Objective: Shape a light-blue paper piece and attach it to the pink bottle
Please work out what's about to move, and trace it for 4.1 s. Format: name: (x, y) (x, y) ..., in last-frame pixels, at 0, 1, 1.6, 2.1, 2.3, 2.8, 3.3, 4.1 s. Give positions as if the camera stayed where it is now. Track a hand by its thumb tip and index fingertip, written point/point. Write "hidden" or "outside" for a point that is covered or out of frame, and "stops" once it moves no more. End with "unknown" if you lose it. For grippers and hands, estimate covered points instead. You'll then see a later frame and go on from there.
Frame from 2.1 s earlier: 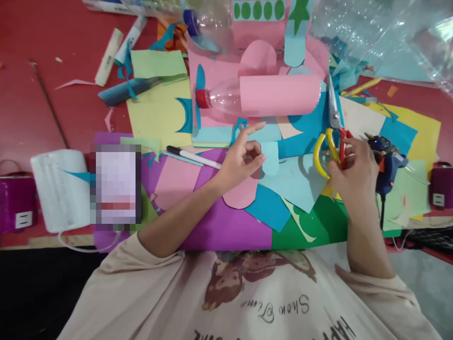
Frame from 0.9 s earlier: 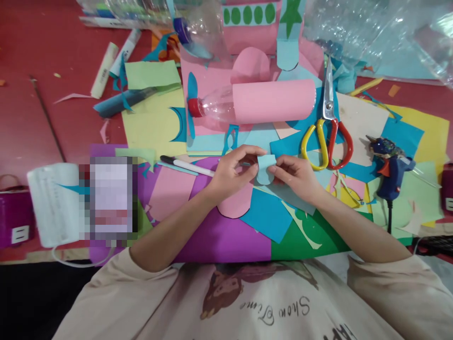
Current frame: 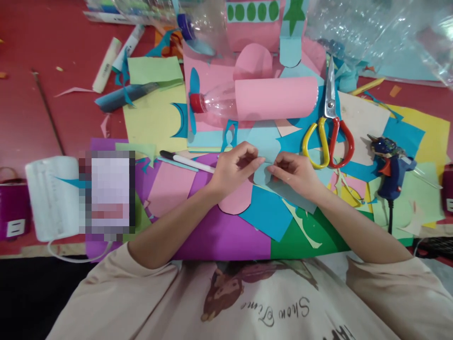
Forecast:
light-blue rounded paper piece: (264, 170) (273, 161) (269, 166) (268, 163) (267, 165) (267, 164) (267, 165) (268, 169)
left hand: (265, 159)/(254, 163) (270, 165)/(255, 170) (269, 164)/(254, 174) (267, 162)/(252, 172) (270, 165)/(252, 174) (273, 165)/(251, 176) (272, 164)/(253, 176) (273, 167)/(256, 179)
right hand: (264, 168)/(275, 172) (272, 162)/(277, 166) (266, 167)/(280, 175) (270, 163)/(278, 172) (268, 165)/(278, 173) (270, 164)/(277, 173) (266, 167)/(279, 174) (267, 167)/(277, 175)

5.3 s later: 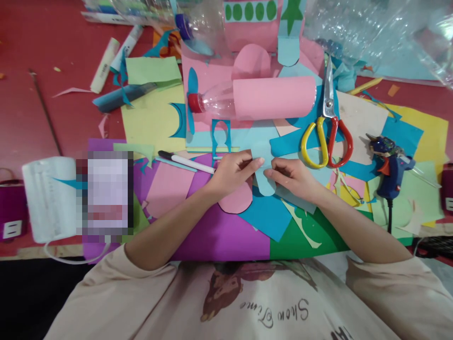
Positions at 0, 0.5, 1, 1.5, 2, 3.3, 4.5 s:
light-blue rounded paper piece: (264, 168) (264, 166) (267, 165) (267, 165) (266, 168) (263, 157) (267, 160)
left hand: (268, 159)/(249, 173) (270, 158)/(250, 174) (266, 158)/(249, 177) (266, 160)/(249, 175) (271, 164)/(250, 177) (268, 159)/(252, 166) (266, 163)/(255, 148)
right hand: (263, 171)/(280, 181) (263, 170)/(279, 180) (265, 167)/(278, 177) (267, 164)/(280, 177) (265, 167)/(279, 181) (271, 167)/(272, 171) (274, 165)/(281, 143)

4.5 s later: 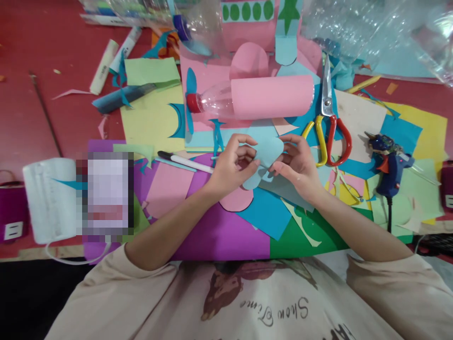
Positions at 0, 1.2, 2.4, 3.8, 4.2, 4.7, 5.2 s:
light-blue rounded paper piece: (265, 159) (269, 164) (264, 180) (266, 168) (267, 168) (265, 167) (266, 172)
left hand: (265, 162)/(254, 147) (269, 164)/(248, 175) (264, 178)/(242, 182) (269, 164)/(248, 179) (268, 167)/(249, 177) (267, 166)/(249, 176) (264, 167)/(263, 171)
right hand: (272, 164)/(280, 142) (274, 153)/(284, 164) (272, 158)/(282, 169) (265, 166)/(280, 175) (263, 169)/(276, 174) (262, 169)/(276, 171) (266, 172)/(277, 174)

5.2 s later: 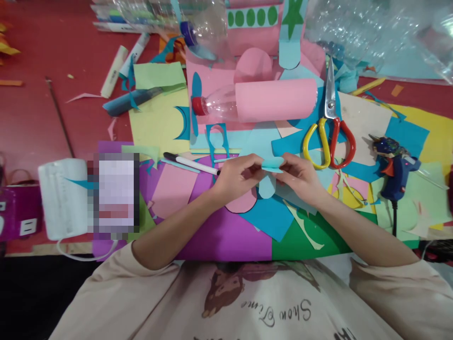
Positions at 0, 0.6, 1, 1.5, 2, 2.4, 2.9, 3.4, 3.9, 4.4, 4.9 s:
light-blue rounded paper piece: (269, 174) (269, 169) (271, 172) (270, 169) (269, 174) (267, 173) (268, 166) (268, 163) (266, 172) (266, 168) (275, 158)
left hand: (267, 169)/(266, 173) (270, 168)/(261, 150) (270, 170)/(277, 172) (265, 165)/(277, 171) (266, 168)/(272, 159) (271, 166)/(267, 167) (264, 167)/(259, 153) (269, 167)/(256, 175) (268, 171)/(257, 179) (261, 164)/(253, 174) (269, 164)/(262, 170)

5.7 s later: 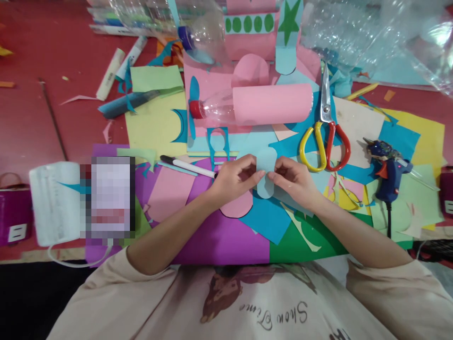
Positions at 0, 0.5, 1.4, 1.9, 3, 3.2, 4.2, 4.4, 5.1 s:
light-blue rounded paper piece: (265, 171) (269, 182) (266, 182) (265, 180) (264, 179) (263, 176) (269, 171) (276, 163) (282, 171)
pink-wrapped bottle with red cap: (254, 106) (254, 106) (254, 106) (254, 106) (254, 106) (254, 106) (256, 99) (261, 103) (266, 131)
left hand: (267, 173)/(257, 176) (262, 175)/(269, 174) (262, 171)/(266, 170) (265, 168)/(265, 171) (264, 167)/(258, 173) (260, 164)/(255, 169) (211, 132)/(202, 103) (221, 134)/(209, 108) (267, 186)/(258, 187)
right hand: (264, 177)/(275, 178) (268, 173)/(275, 177) (266, 170)/(273, 175) (265, 170)/(272, 175) (265, 171)/(268, 175) (263, 176)/(271, 179) (275, 175)/(262, 181) (283, 163)/(270, 164) (277, 162)/(293, 163)

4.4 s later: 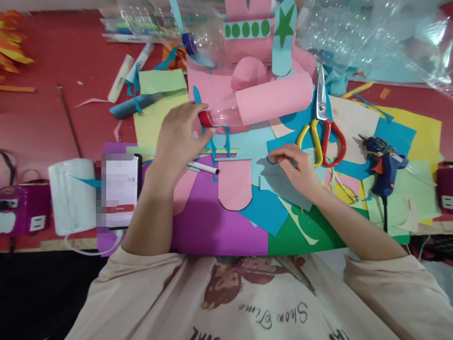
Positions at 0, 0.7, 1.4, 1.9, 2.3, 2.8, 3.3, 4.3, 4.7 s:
pink-wrapped bottle with red cap: (259, 102) (263, 128) (259, 128) (273, 151) (276, 151) (282, 152) (281, 153) (277, 158) (277, 159)
dark blue glue gun: (384, 163) (384, 163) (384, 163) (384, 163) (384, 163) (390, 159) (404, 166) (348, 110) (340, 113)
left hand: (221, 132)/(210, 108) (263, 179)/(256, 182) (250, 156)/(253, 155) (267, 183)/(273, 161) (269, 194)/(281, 161) (274, 221)/(293, 174) (273, 210)/(295, 183) (277, 211)/(289, 180) (277, 210)/(289, 181)
right hand: (280, 158)/(267, 160) (273, 157)/(289, 159) (264, 169)/(273, 138) (278, 193)/(285, 160) (355, 178)/(356, 175) (379, 178)/(391, 176) (391, 179)/(393, 170) (328, 133)/(333, 138) (326, 135)/(329, 141)

